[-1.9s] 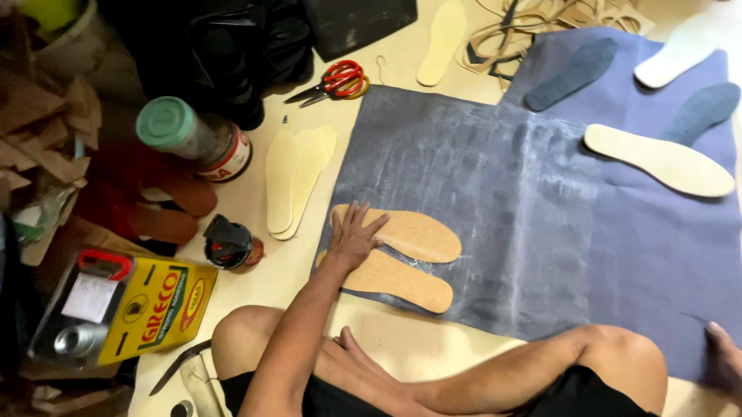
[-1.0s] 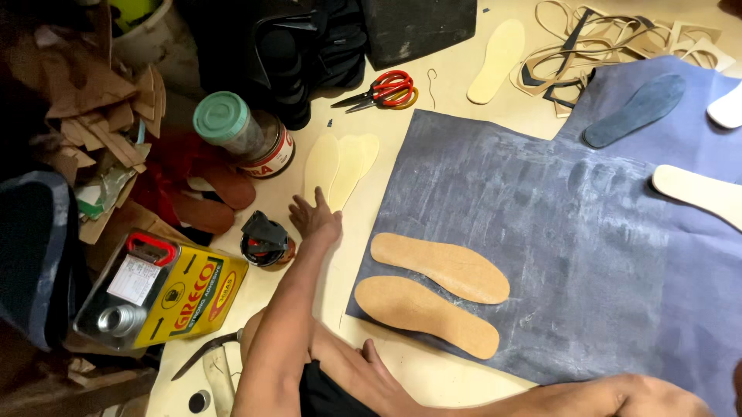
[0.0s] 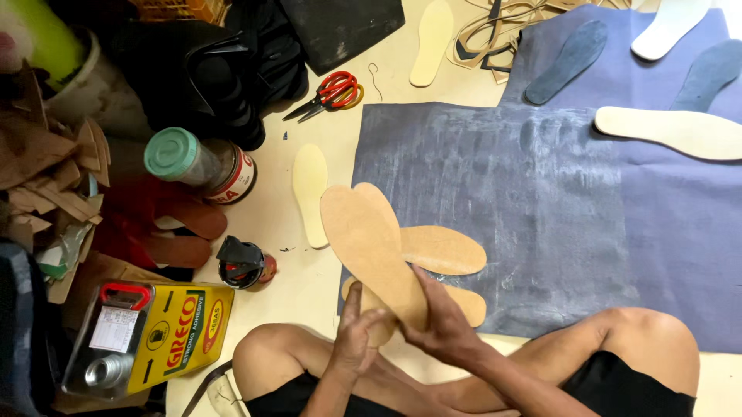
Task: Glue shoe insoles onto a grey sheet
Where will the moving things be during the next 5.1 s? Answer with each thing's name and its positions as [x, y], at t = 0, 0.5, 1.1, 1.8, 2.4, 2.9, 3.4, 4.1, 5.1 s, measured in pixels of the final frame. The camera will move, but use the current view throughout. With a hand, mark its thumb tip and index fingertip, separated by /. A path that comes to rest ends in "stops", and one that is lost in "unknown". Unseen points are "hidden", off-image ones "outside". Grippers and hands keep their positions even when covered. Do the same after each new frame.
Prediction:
cream insole with tan backing: [378, 220] [391, 284] [412, 291] stops
cream insole with tan backing: [371, 257] [460, 230] [401, 330] [404, 324] stops
cream insole with marked tan backing: [310, 195] [310, 195] [299, 186] [409, 239] [389, 195] [383, 182] [385, 183] [390, 186] [392, 186]
left hand: [383, 309]/[370, 277] [392, 316]/[369, 305] [318, 228]/[300, 216] [395, 254]/[393, 255] [353, 205]/[348, 201] [348, 223]/[355, 199] [347, 222]/[352, 198] [351, 223]/[354, 199] [355, 215]/[345, 188]
right hand: [399, 324]/[412, 263] [466, 293]/[491, 245] [441, 338]/[427, 337] [438, 314]/[448, 252] [456, 240]/[453, 209] [455, 222]/[449, 196] stops

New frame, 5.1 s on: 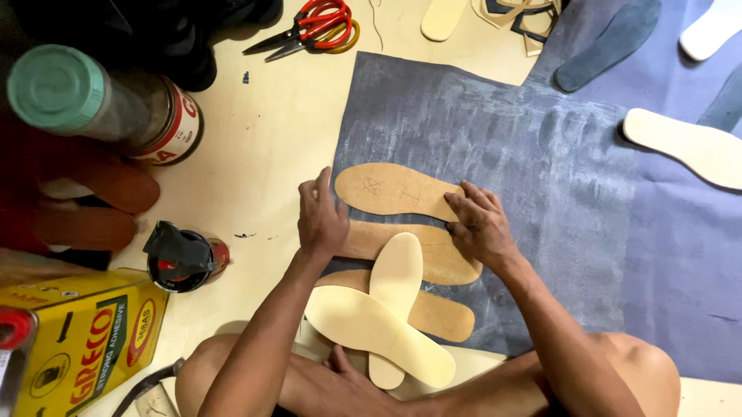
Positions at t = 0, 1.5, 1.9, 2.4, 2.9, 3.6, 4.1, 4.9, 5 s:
cream insole with tan backing: [394, 292] [394, 292] [394, 292] [394, 292] [394, 292] [394, 292] [393, 263] [281, 217] [271, 208]
cream insole with tan backing: [379, 334] [379, 334] [379, 334] [379, 334] [379, 334] [396, 305] [516, 241] [452, 290] [443, 291]
left hand: [338, 206]/[328, 170] [395, 215]/[428, 194] [395, 217]/[424, 196] [399, 222]/[414, 200] [391, 222]/[397, 197] [370, 337]/[334, 292] [390, 342]/[377, 288] [325, 266]/[276, 242] [403, 312]/[361, 259]
right hand: [452, 224]/[450, 197] [466, 230]/[460, 207] [464, 231]/[457, 210] [453, 233]/[458, 206] [447, 241]/[439, 219] [434, 364]/[431, 307] [514, 321]/[521, 282] [481, 346]/[457, 325] [469, 354]/[450, 340]

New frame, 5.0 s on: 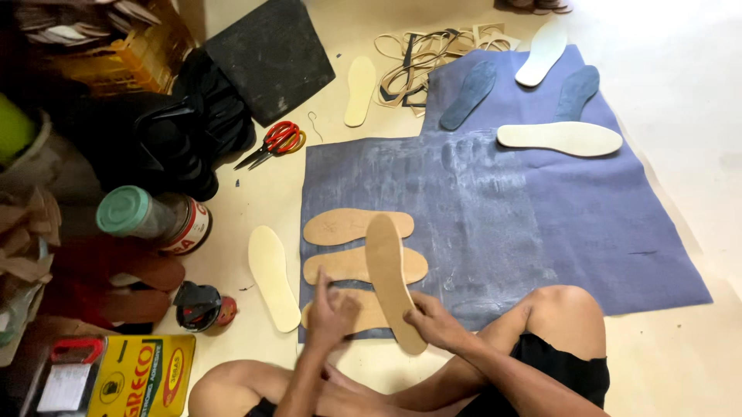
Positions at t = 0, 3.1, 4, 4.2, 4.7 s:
cream insole with tan backing: [392, 281] [282, 263] stops
whitish insole with marked tan backing: [541, 53] [542, 58] [405, 278] [362, 252] [360, 235]
left hand: [352, 293]/[319, 268] [377, 277]/[379, 266] [394, 283]/[382, 258] [339, 259]/[322, 254] [321, 254]/[316, 260]
right hand: [409, 313]/[396, 309] [526, 94]/[545, 72] [391, 254]/[389, 223] [401, 234]/[389, 245] [418, 239]/[419, 222]

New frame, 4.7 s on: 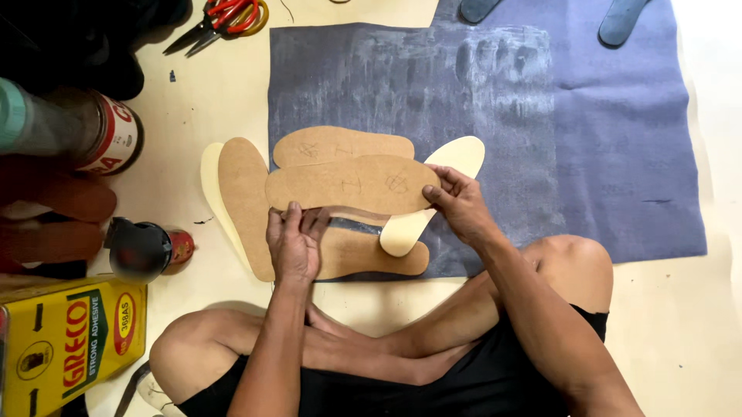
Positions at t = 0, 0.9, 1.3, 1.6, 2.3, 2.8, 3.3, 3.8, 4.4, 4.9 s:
whitish insole with marked tan backing: [352, 186] [371, 175] [377, 166] [365, 136] [344, 97] stops
left hand: [298, 201]/[290, 209] [287, 206]/[277, 194] [295, 200]/[284, 185] [294, 161]/[274, 143] [282, 132]/[266, 108] [282, 132]/[266, 110] [283, 133]/[263, 108] [286, 135]/[264, 109] [296, 117]/[271, 110] [333, 124]/[350, 71]
right hand: [423, 188]/[423, 165] [446, 172]/[450, 153] [453, 163]/[457, 145] [439, 140]/[448, 119] [407, 95]/[413, 80] [406, 98]/[413, 83] [408, 98]/[414, 83] [406, 96]/[413, 82] [410, 102]/[415, 88] [401, 97]/[407, 84]

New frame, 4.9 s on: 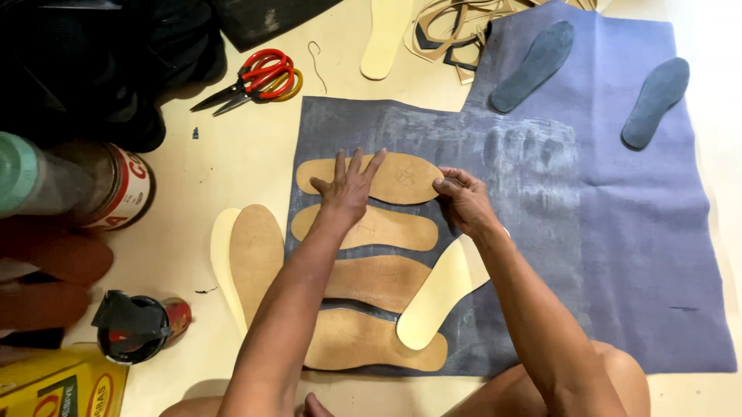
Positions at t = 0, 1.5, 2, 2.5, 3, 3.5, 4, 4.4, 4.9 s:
large cream insole with tan backing: [448, 285] [448, 285] [448, 285] [448, 285] [448, 285] [448, 285] [448, 285] [508, 265] [460, 234]
left hand: [357, 202]/[381, 153] [354, 186]/[391, 178] [385, 209]/[384, 180] [389, 210]/[379, 178] [389, 217]/[368, 185] [326, 399]/[299, 331] [360, 370]/[374, 321] [365, 378]/[375, 319] [391, 350]/[369, 307]
right hand: [430, 182]/[436, 169] [420, 205]/[415, 179] [421, 205]/[412, 187] [436, 188]/[434, 172] [572, 275]/[563, 264] [456, 391]/[439, 335] [398, 367]/[397, 323] [553, 333]/[553, 308] [565, 293]/[566, 282]

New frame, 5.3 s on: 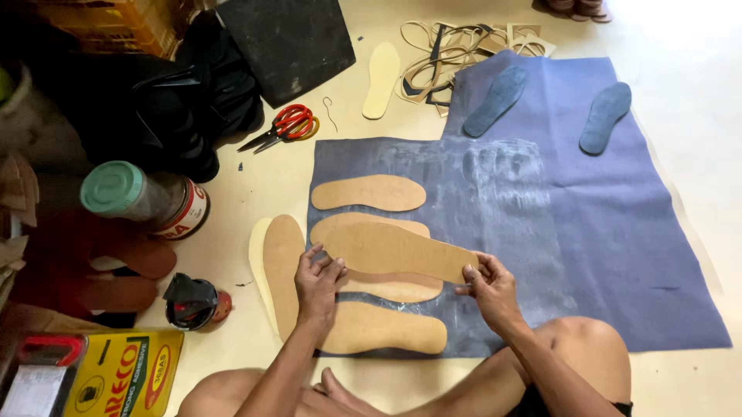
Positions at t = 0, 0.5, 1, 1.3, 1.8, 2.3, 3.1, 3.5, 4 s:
large cream insole with tan backing: [397, 250] [380, 157] [379, 158] [379, 158] [378, 157] [377, 156] [381, 100] [373, 158] [378, 157]
left hand: [342, 263]/[322, 245] [320, 182]/[312, 159] [319, 181]/[314, 162] [319, 182]/[313, 163] [319, 180]/[312, 163] [318, 178]/[312, 156] [327, 174]/[307, 165] [325, 176]/[314, 169] [328, 175]/[314, 166]
right hand: [469, 266]/[470, 256] [426, 153]/[431, 143] [427, 153]/[432, 144] [425, 153]/[430, 144] [424, 154]/[428, 147] [421, 153]/[426, 145] [436, 102]/[437, 98] [416, 150]/[417, 146] [420, 153]/[422, 149]

